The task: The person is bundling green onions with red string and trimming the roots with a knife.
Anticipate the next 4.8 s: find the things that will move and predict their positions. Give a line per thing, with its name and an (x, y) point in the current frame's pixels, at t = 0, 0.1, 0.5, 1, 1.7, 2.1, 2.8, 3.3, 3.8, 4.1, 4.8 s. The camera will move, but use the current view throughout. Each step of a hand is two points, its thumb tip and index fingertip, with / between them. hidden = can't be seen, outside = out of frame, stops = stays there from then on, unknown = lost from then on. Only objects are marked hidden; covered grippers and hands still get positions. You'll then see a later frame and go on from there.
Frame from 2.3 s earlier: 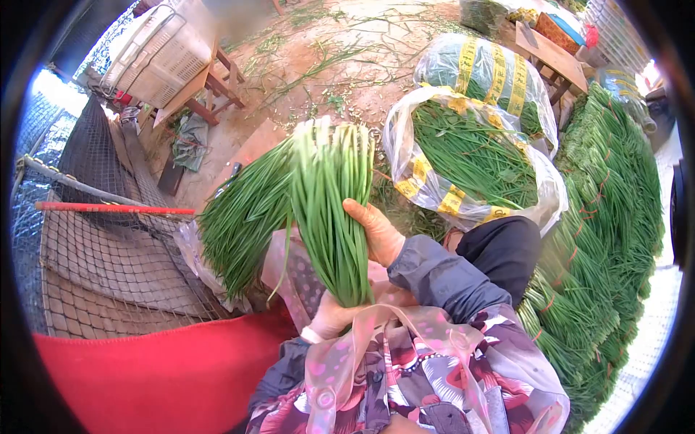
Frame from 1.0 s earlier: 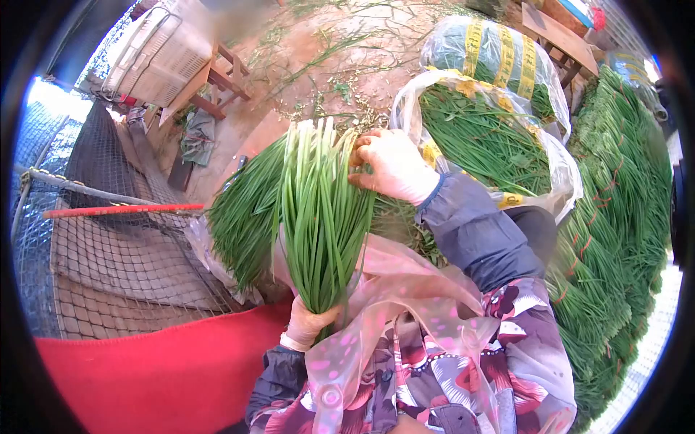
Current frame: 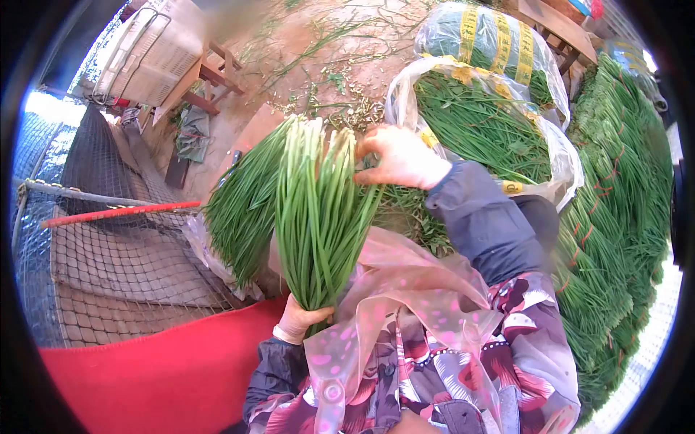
handful of green onions: (323, 217) (320, 217) (313, 218) (312, 220) (322, 221) (326, 225) (324, 239) (301, 227) (305, 229) (325, 229) (308, 246)
left hand: (332, 307)/(328, 287) (332, 308)/(329, 285) (329, 308)/(326, 285) (330, 317)/(326, 286) (326, 325)/(325, 286) (324, 329)/(327, 289) (326, 328)/(325, 302) (310, 319)/(319, 300) (317, 321)/(321, 293) (320, 319)/(317, 296) (293, 310)/(284, 283)
right hand: (368, 169)/(370, 161) (373, 155)/(372, 150) (359, 185)/(361, 169) (343, 200)/(322, 150) (357, 189)/(345, 180) (356, 201)/(350, 196) (354, 181)/(351, 167) (380, 175)/(374, 158) (408, 168)/(418, 167) (409, 134)/(404, 139) (350, 214)/(333, 191)

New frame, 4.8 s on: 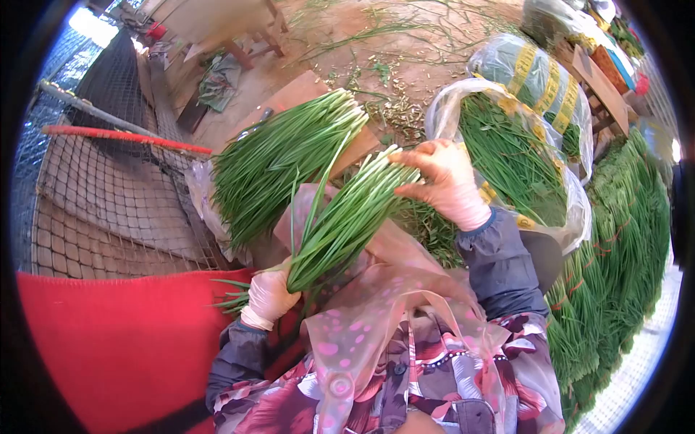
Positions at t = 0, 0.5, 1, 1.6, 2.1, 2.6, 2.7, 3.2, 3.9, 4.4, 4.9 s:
handful of green onions: (342, 222) (344, 238) (366, 237) (352, 240) (359, 229) (408, 223) (438, 208) (488, 139) (186, 32) hidden hidden
large bundle of green onions: (280, 157) (280, 157) (280, 157) (280, 157) (280, 157) (280, 157) (280, 157) (280, 157) (280, 157) (293, 133) (288, 142)
left hand: (299, 285)/(299, 254) (299, 292)/(295, 256) (325, 300)/(320, 267) (330, 315)/(339, 298) (342, 305)/(351, 293) (371, 294)/(382, 268) (391, 273)/(407, 233) (439, 166)/(404, 66) (252, 66)/(135, 28) (303, 144)/(315, 110) (327, 149)/(319, 100)
right hand: (399, 202)/(391, 174) (412, 189)/(409, 185) (431, 211)/(394, 193) (430, 191)/(399, 192) (408, 159)/(374, 146) (502, 147)/(500, 123) (548, 123)/(545, 91) (509, 23)/outside unknown

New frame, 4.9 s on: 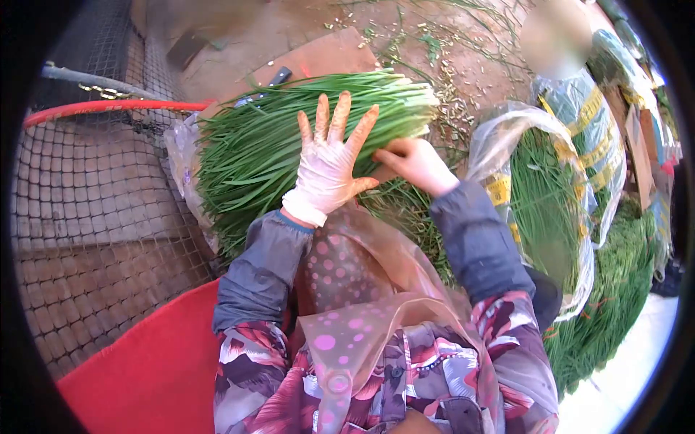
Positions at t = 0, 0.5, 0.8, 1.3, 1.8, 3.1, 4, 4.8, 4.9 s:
large bundle of green onions: (304, 139) (308, 133) (306, 132) (299, 136) (303, 135) (305, 132) (307, 124) (309, 129) (310, 135)
red string: hidden hidden hidden hidden (386, 181) (354, 168) (347, 176) (354, 150) (356, 159)
left hand: (364, 172)/(374, 103) (334, 157)/(350, 102) (329, 154)/(344, 98) (316, 157)/(337, 101) (317, 151)/(338, 101) (349, 173)/(348, 167) (355, 115)/(347, 82) (355, 79)/(351, 79) (351, 94)/(348, 94)
right hand: (374, 152)/(378, 153) (357, 195)/(352, 191) (373, 183)/(370, 180) (330, 207)/(336, 201) (311, 193)/(324, 192) (362, 181)/(362, 161) (359, 171)/(356, 166) (352, 145)/(359, 143) (356, 153)/(363, 152)

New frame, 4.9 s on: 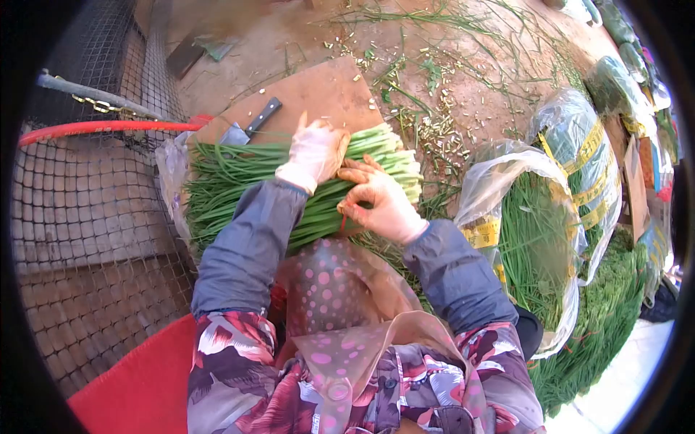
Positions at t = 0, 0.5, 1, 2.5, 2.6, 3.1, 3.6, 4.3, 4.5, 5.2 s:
large bundle of green onions: (299, 187) (285, 214) (299, 209) (282, 208) (275, 208) (275, 209) (274, 211) (278, 207) (282, 209) (279, 219)
red string: (343, 217) (345, 219) (341, 215) (330, 197) (331, 196) (336, 198) (331, 197) (323, 199) (322, 209) (319, 217)
left hand: (345, 141)/(342, 138) (337, 187)/(336, 177) (296, 151)/(288, 149) (323, 162)/(321, 162) (320, 163)/(321, 163) (323, 165)/(322, 165) (322, 166)/(324, 166) (311, 170)/(309, 170) (314, 186)/(311, 185) (314, 229)/(312, 231)
right hand: (343, 211)/(351, 210) (347, 220)/(349, 211) (342, 216)/(345, 206) (319, 188)/(319, 197) (318, 184)/(320, 193) (320, 177)/(323, 191) (317, 177)/(321, 191) (319, 205)/(334, 182) (350, 220)/(322, 152) (338, 239)/(310, 193)

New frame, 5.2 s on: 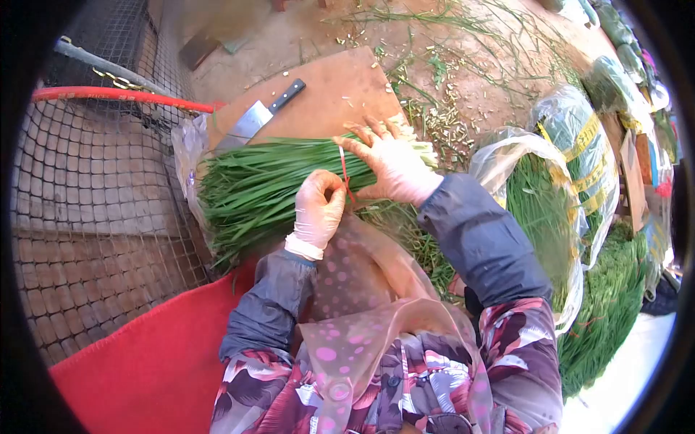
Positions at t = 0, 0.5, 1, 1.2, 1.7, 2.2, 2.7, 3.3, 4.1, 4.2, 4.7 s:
large bundle of green onions: (304, 179) (303, 176) (306, 181) (297, 149) (352, 41) (319, 81) (367, 71) (375, 128) (361, 126) (361, 126) (363, 150)
red string: (345, 174) (341, 164) (351, 185) (383, 184) hidden hidden hidden (340, 152) (333, 149) (333, 153) (329, 171)
left hand: (341, 185)/(339, 185) (348, 193)/(347, 197) (322, 201)/(339, 184) (340, 200)/(320, 156) (320, 155)/(315, 132) (339, 135)/(337, 123) (309, 126)/(319, 125) (300, 156)/(277, 116) (339, 177)/(314, 131) (332, 167)/(312, 130) (325, 168)/(323, 126)
right hand: (362, 196)/(339, 149) (360, 191)/(346, 161) (345, 184)/(365, 152) (358, 207)/(381, 133) (357, 167)/(367, 109) (336, 158)/(346, 109) (343, 161)/(348, 122) (407, 195)/(396, 189) (333, 160)/(331, 160) (324, 162)/(321, 164) (328, 184)/(325, 189)

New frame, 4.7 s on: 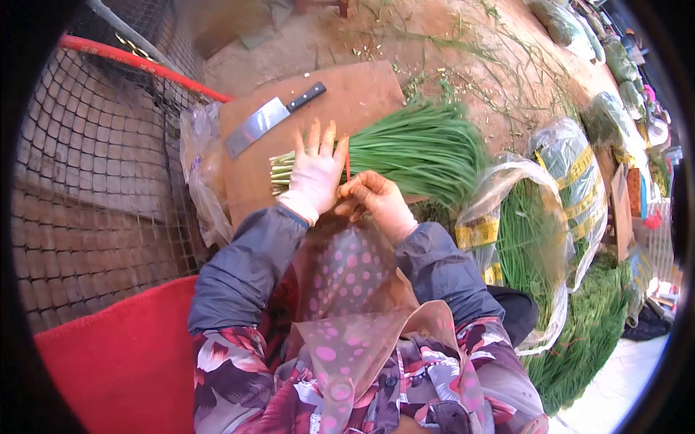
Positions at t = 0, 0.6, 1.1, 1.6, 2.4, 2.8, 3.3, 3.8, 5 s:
large bundle of green onions: (380, 154) (380, 154) (371, 162) (332, 107) (322, 144) (365, 151) (329, 147) (329, 147) (300, 182)
red string: (347, 170) (349, 172) (350, 174) (332, 114) (291, 174) (341, 158) hidden hidden (277, 246)
black-handled cleaver: (271, 116) (271, 116) (271, 116) (271, 116) (370, 117) (460, 171) (423, 176) (403, 137) (290, 106)
left hand: (341, 167)/(345, 127) (347, 180)/(346, 149) (275, 201)/(254, 156) (288, 119)/(305, 77) (304, 184)/(307, 124) (365, 175)/(358, 95) (384, 164)/(375, 124) (383, 161)/(375, 130) (283, 249)/(283, 188)
right hand: (346, 182)/(343, 186) (366, 86)/(361, 84) (399, 181)/(389, 133) (364, 185)/(384, 107) (396, 143)/(397, 120) (455, 216)/(456, 204) (436, 214)/(442, 190) (413, 172)/(416, 174) (321, 99)/(314, 96)

